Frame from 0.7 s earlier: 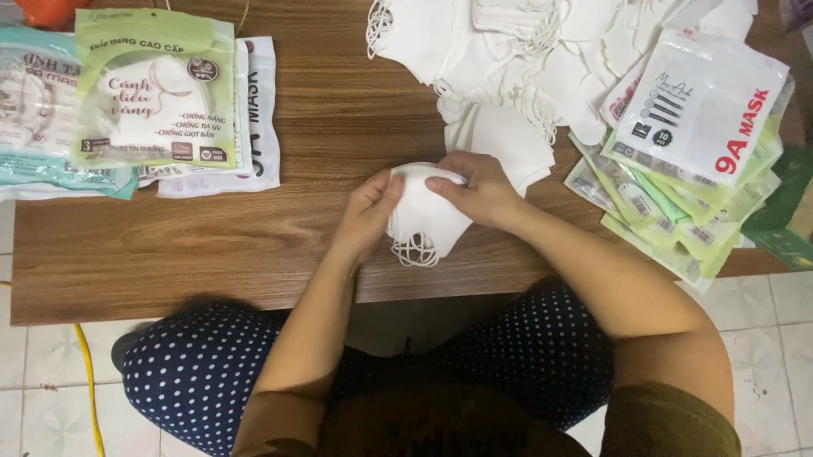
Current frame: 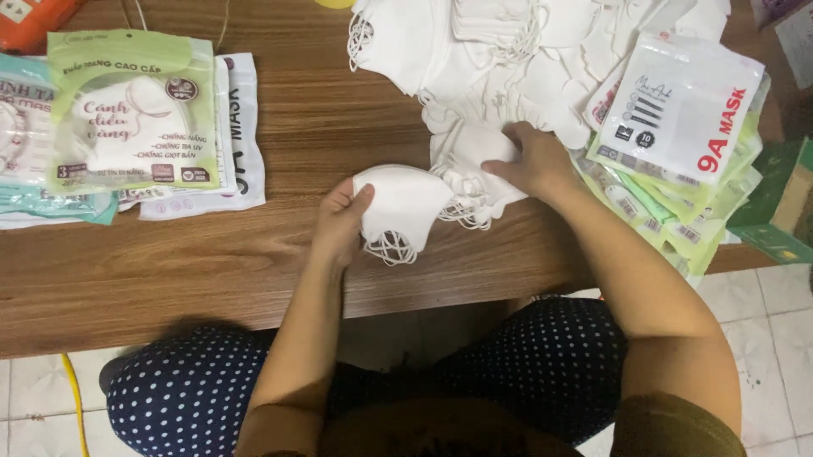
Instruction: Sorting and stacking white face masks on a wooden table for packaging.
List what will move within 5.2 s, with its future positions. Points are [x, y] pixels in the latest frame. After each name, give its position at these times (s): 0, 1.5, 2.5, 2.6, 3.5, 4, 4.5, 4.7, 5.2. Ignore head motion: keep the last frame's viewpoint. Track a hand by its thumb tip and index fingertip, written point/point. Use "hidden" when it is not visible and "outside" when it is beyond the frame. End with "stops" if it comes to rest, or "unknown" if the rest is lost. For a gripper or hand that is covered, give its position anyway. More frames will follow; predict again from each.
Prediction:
stack of white face masks: [401, 206] [421, 200] [430, 212] [430, 212] [428, 203] stops
loose bundle of white face masks: [480, 165] [506, 113] [510, 103] stops
white folded face mask: hidden [521, 101] [441, 210] [441, 210] [432, 200] stops
left hand: [369, 188]/[373, 180] [389, 181]/[394, 168] [396, 178]/[408, 171] [398, 180]/[409, 173] [398, 185]/[401, 171] stops
right hand: [486, 166]/[510, 133] [546, 96]/[548, 82] [445, 185]/[446, 177] [444, 185]/[445, 177] [535, 115]/[558, 66] [538, 112]/[552, 71] [540, 110]/[548, 60] [539, 111]/[557, 53] [537, 114]/[550, 77]

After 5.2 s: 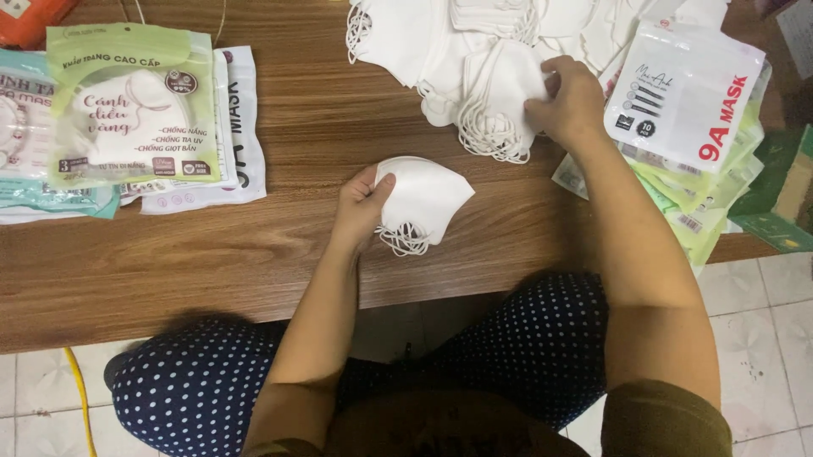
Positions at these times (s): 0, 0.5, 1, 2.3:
white folded face mask: [521, 86] [518, 87] [520, 89] [423, 195]
right hand: [534, 109]/[548, 70] [546, 91]/[548, 68] [551, 85]/[563, 84] [430, 175]/[436, 165]

